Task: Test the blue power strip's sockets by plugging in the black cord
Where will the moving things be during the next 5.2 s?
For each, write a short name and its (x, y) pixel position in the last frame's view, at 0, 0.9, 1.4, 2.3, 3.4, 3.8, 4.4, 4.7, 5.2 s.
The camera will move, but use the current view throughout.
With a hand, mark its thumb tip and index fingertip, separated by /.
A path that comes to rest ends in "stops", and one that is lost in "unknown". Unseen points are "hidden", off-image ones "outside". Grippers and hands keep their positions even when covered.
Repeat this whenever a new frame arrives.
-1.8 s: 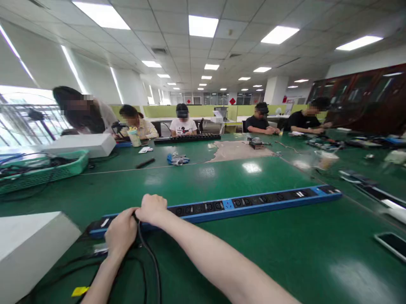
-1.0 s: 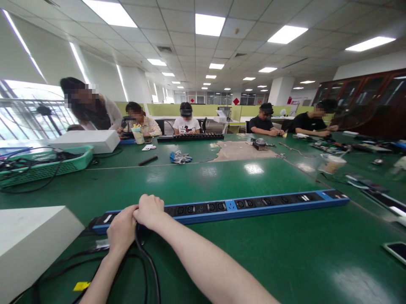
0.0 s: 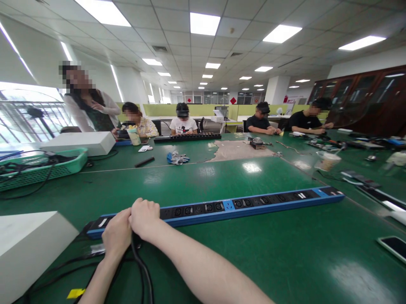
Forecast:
black power cord with plug: (133, 241) (133, 242) (133, 241) (135, 237) (220, 198) (209, 225) (201, 226) (200, 228) (196, 224)
right hand: (135, 213)/(139, 206) (136, 212)/(139, 207) (133, 217)/(140, 206) (133, 209)/(140, 207) (184, 149)/(181, 148) (158, 201)/(157, 203) (151, 211)/(150, 211) stops

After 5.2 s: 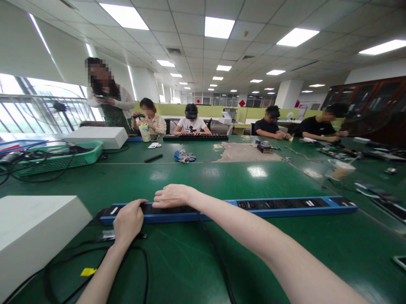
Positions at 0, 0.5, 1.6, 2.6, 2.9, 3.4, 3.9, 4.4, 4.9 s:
black power cord with plug: (200, 220) (200, 219) (201, 225) (206, 231) (207, 233) (204, 230) (203, 228) (201, 225) (197, 203)
left hand: (140, 207)/(147, 201) (140, 207)/(147, 201) (141, 206)/(147, 202) (154, 209)/(157, 204) (154, 210)/(157, 203) (154, 207)/(157, 205) (153, 208)/(156, 206) (154, 206)/(158, 206) (155, 206)/(161, 202)
right hand: (160, 204)/(158, 206) (160, 205)/(160, 206) (157, 209)/(158, 210) (154, 208)/(157, 210) (154, 210)/(156, 213) (158, 202)/(158, 205) (155, 205)/(157, 207) (160, 201)/(161, 203) (169, 186)/(168, 187)

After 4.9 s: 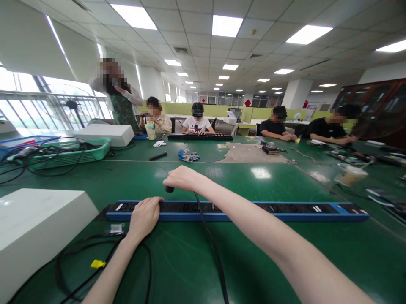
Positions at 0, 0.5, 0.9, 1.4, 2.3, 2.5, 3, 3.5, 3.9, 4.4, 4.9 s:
black power cord with plug: (199, 204) (210, 219) (211, 219) (210, 218) (207, 218) (208, 219) (208, 221) (209, 222) (209, 222) (209, 222) (168, 212)
right hand: (171, 186)/(171, 187) (174, 201)/(172, 203) (173, 201)/(169, 202) (175, 201)/(169, 202) (173, 203)/(171, 203) (173, 203)/(173, 203) (173, 206)/(173, 207) (173, 207)/(175, 208) (172, 205)/(174, 206) (173, 202)/(174, 203) (185, 181)/(180, 177)

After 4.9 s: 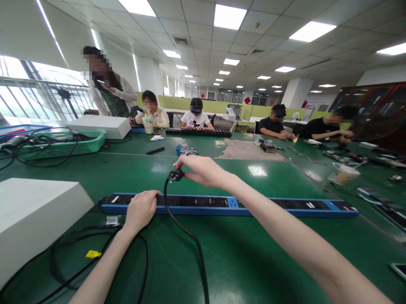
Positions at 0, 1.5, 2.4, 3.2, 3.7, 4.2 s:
black power cord with plug: (167, 203) (221, 222) (215, 220) (204, 224) (205, 220) (205, 224)
left hand: (156, 197)/(161, 194) (198, 206)/(200, 201) (193, 207)/(197, 194) stops
right hand: (184, 174)/(179, 169) (210, 193)/(210, 192) (206, 193)/(207, 192) (203, 197)/(202, 193) stops

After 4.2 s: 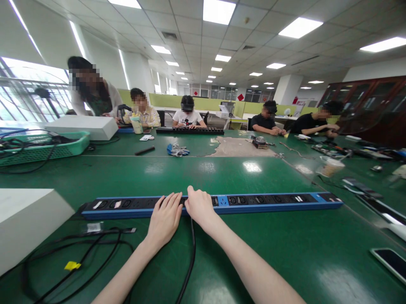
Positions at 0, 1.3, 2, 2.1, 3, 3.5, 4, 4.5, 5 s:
black power cord with plug: (192, 225) (240, 217) (236, 218) (236, 218) (229, 224) stops
left hand: (182, 208)/(184, 194) (182, 208)/(185, 194) (182, 208)/(185, 193) (182, 208)/(185, 193) (183, 208)/(185, 194) (185, 207)/(187, 193) (220, 204)/(224, 195) stops
right hand: (191, 198)/(190, 194) (233, 190)/(235, 191) (227, 193)/(229, 195) (227, 193)/(229, 195) (224, 195)/(223, 194) (224, 196)/(224, 194) (225, 195)/(225, 193) (225, 195)/(225, 193) (226, 191)/(226, 189)

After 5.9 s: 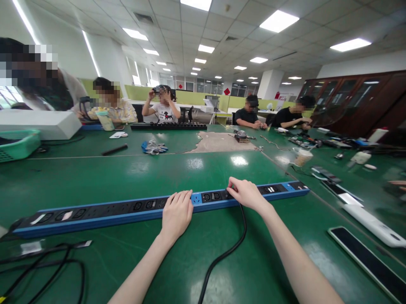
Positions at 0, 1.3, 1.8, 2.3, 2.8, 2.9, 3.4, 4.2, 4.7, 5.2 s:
black power cord with plug: (244, 216) (237, 221) stops

